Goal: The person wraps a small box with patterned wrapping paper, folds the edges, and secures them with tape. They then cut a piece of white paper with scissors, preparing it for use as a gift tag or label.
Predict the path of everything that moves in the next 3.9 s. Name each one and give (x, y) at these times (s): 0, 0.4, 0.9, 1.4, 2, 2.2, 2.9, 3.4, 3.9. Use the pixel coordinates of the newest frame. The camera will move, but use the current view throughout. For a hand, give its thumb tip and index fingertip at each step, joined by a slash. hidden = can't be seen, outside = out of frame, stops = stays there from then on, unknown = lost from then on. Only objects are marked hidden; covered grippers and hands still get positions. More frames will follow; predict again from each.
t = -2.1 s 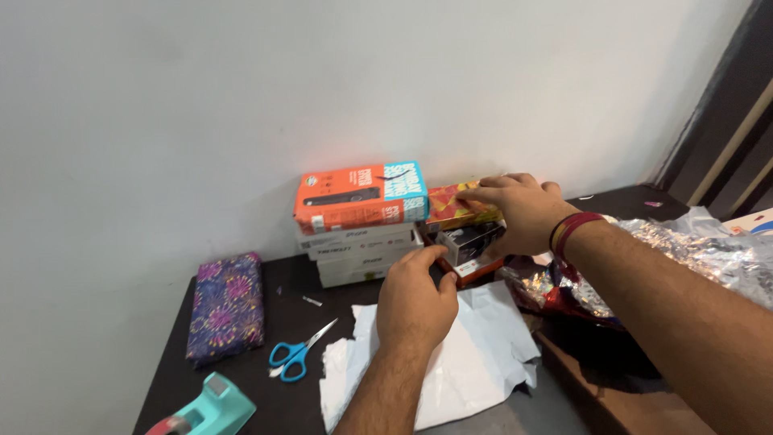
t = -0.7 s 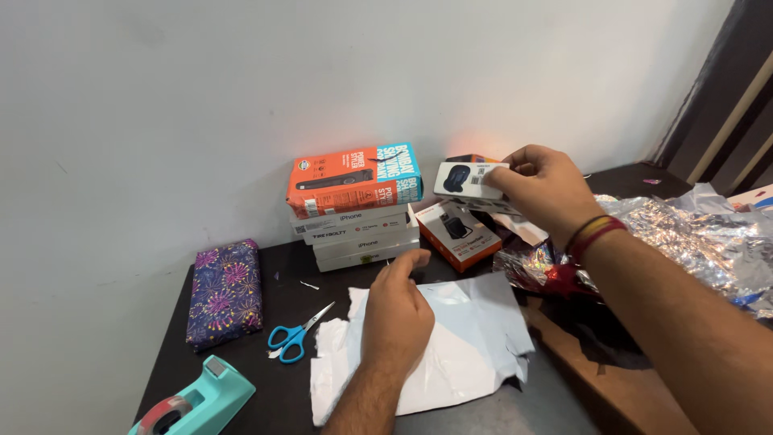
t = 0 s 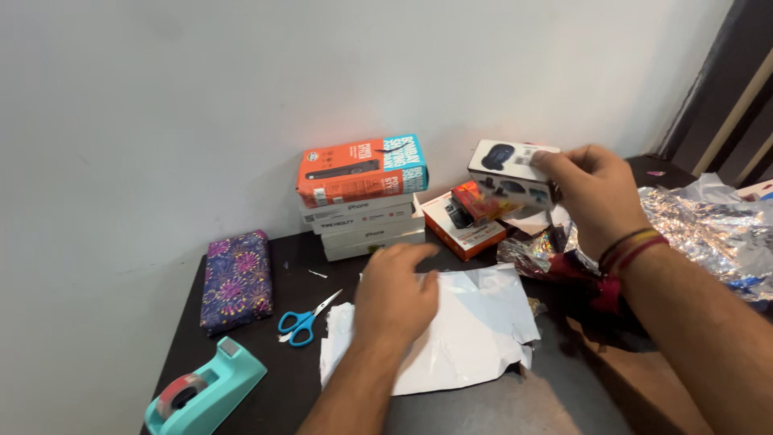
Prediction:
black and white product box: (513, 174) (511, 158) (536, 169) stops
orange and white power bank box: (460, 225) (468, 214) (461, 221) (461, 217) (474, 210) (506, 188) (414, 296) (414, 330) (408, 335)
white-backed wrapping paper sheet: (441, 330) (441, 330) (441, 330) (445, 330) (436, 327) (439, 328) (434, 345) (431, 354) (431, 354)
left hand: (435, 274)/(433, 251) (481, 258)/(468, 239) (461, 257)/(455, 250) (406, 317)/(410, 307) (371, 351)/(366, 326) (368, 351)/(367, 326) (366, 348)/(342, 304) (349, 334)/(314, 304) (336, 316)/(323, 302)
right hand: (535, 159)/(547, 165) (506, 178)/(525, 158) (498, 204)/(502, 201) (472, 245)/(507, 235) (495, 246)/(504, 205) (515, 210)/(518, 195) (454, 323)/(429, 245) (457, 355)/(438, 296) (453, 353)/(439, 298)

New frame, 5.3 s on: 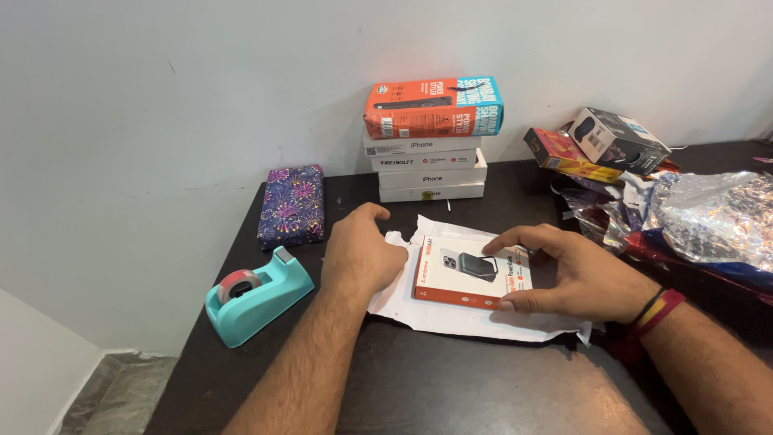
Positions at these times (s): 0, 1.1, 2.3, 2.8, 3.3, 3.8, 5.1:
orange and white power bank box: (471, 272) (479, 273) (481, 278) (475, 284) (486, 256) stops
white-backed wrapping paper sheet: (473, 309) (473, 309) (473, 309) (473, 309) (473, 309) (473, 309) (487, 263)
blue-handled scissors: hidden hidden hidden (363, 212) (392, 204) (397, 206) (433, 290)
left hand: (399, 254)/(382, 213) (398, 267)/(380, 216) (360, 221)/(367, 206) (362, 233)/(368, 198) (395, 192)/(389, 184) (413, 200)/(399, 188) (403, 288)/(371, 262)
right hand: (503, 305)/(486, 251) (495, 279)/(488, 239) (434, 240)/(431, 229) (439, 241)/(438, 228) (411, 234)/(405, 231) (427, 218)/(417, 204) (451, 266)/(436, 295)

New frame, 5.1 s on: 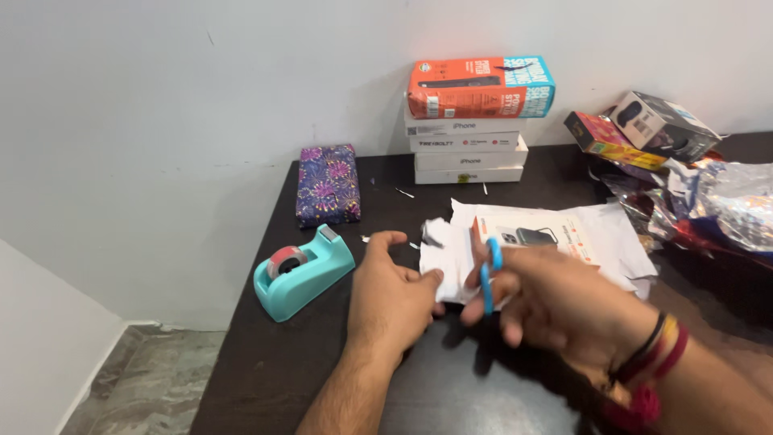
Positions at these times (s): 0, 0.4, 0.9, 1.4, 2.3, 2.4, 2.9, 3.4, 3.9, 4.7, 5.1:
white-backed wrapping paper sheet: (531, 248) (530, 256) (528, 253) (527, 255) (472, 248) (461, 243) (488, 234) (460, 241) (456, 236) (457, 248) (493, 278)
blue-handled scissors: (488, 272) (480, 301) (460, 302) (468, 291) (479, 265) (475, 269) (464, 275) (465, 272) (455, 267) (437, 257) (493, 238)
left hand: (442, 271)/(406, 244) (434, 242)/(417, 251) (429, 253)/(427, 276) (427, 255)/(428, 272) (418, 257)/(418, 260) (416, 258)/(419, 260) (414, 259)/(416, 265) (416, 261)/(420, 269) (412, 265)/(420, 269) (414, 266)/(422, 272) (402, 270)/(411, 277)
right hand: (493, 249)/(475, 279) (480, 274)/(466, 326) (463, 278)/(456, 319) (468, 272)/(463, 311) (470, 250)/(487, 275) (465, 249)/(485, 281) (460, 253)/(477, 288) (460, 266)/(474, 275) (452, 267)/(466, 274) (434, 254)/(445, 262) (499, 226)/(508, 244)

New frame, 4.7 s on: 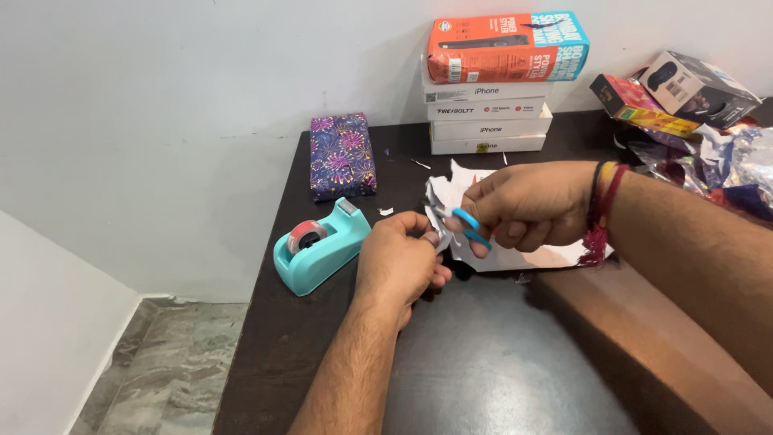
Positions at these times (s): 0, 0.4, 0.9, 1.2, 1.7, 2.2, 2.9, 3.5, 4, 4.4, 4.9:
white-backed wrapping paper sheet: (483, 211) (522, 242) (522, 242) (522, 242) (522, 242) (543, 244) (567, 221) stops
blue-handled scissors: (461, 221) (523, 200) (541, 215) (536, 210) (526, 209) (558, 211) (488, 259) (494, 269) (493, 269) (490, 270) (491, 263)
long white paper scrap: hidden (435, 229) (451, 150) (449, 150) (446, 151) (457, 160) stops
left hand: (436, 231)/(444, 237) (424, 235)/(432, 243) (430, 157)/(432, 157) (419, 154)/(405, 151) (429, 144)/(416, 154) (477, 222)/(438, 196) (456, 217)/(453, 224) (473, 221)/(463, 233) (480, 227)/(469, 234) (474, 226)/(464, 251) (474, 221)/(465, 249)
right hand: (458, 218)/(470, 226) (530, 186)/(538, 206) (542, 207)/(546, 223) (533, 206)/(540, 219) (520, 201)/(528, 222) (551, 206)/(559, 224) (504, 241)/(489, 272) (510, 249)/(491, 284) (510, 252)/(483, 276) (502, 250)/(485, 276) (501, 246)/(484, 274)

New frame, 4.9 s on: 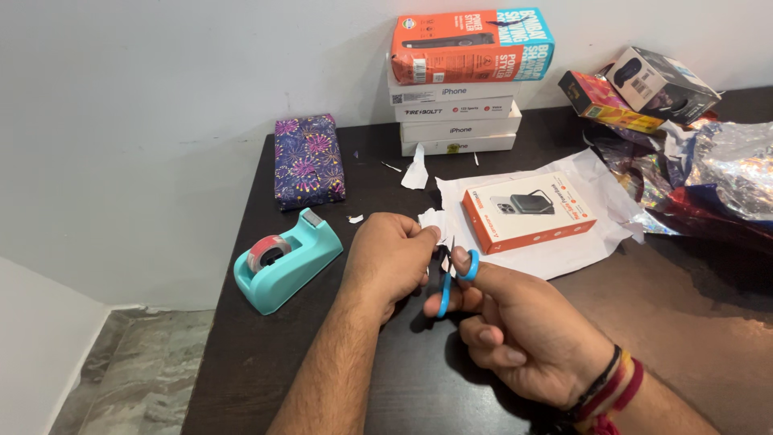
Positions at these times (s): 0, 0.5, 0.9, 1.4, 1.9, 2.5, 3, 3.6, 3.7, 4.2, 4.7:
white-backed wrapping paper sheet: (533, 224) (535, 218) (534, 219) (526, 217) (522, 216) (516, 225) (509, 248) (509, 244) stops
blue-handled scissors: (454, 273) (471, 260) (485, 255) (464, 255) (450, 252) (472, 235) (458, 216) (463, 226) (461, 224) (453, 227) (449, 227)
left hand: (438, 229)/(429, 259) (436, 227)/(431, 252) (438, 213)/(423, 256) (427, 221)/(428, 252) (422, 223)/(426, 253) (423, 226)/(428, 253) (419, 223)/(426, 247) stops
right hand: (463, 255)/(448, 284) (482, 248)/(472, 269) (492, 225)/(491, 274) (473, 233)/(466, 276) (455, 236)/(441, 265) (460, 217)/(471, 242) (446, 183)/(471, 224) (454, 196)/(478, 238) (452, 198)/(476, 240) (446, 215)/(459, 235) (439, 215)/(451, 227)

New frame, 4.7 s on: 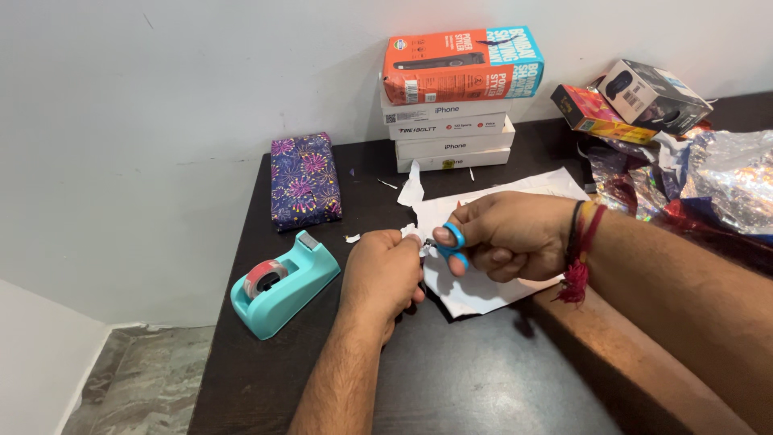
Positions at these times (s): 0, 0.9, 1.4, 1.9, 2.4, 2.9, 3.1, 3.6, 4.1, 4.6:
white-backed wrapping paper sheet: (505, 260) (495, 268) (495, 268) (495, 268) (484, 263) (503, 244) stops
blue-handled scissors: (448, 245) (460, 215) (463, 220) (467, 217) (460, 199) (482, 334) (478, 335) (465, 326) (457, 318) (455, 307)
purple patterned paper scrap: hidden (406, 244) (388, 208) (373, 207) (358, 206) stops
left hand: (416, 239)/(424, 267) (401, 244)/(416, 267) (381, 217)/(400, 233) (402, 183)/(393, 198) (414, 275)/(408, 291) (429, 280)/(419, 299) (425, 282)/(420, 294) stops
right hand: (438, 234)/(450, 245) (452, 214)/(462, 221) (460, 213)/(466, 219) (462, 211)/(469, 220) (457, 206)/(449, 206) (493, 311)/(469, 356) (481, 305)/(464, 360) (462, 323)/(452, 343) (453, 315)/(455, 323) (451, 300)/(462, 310)

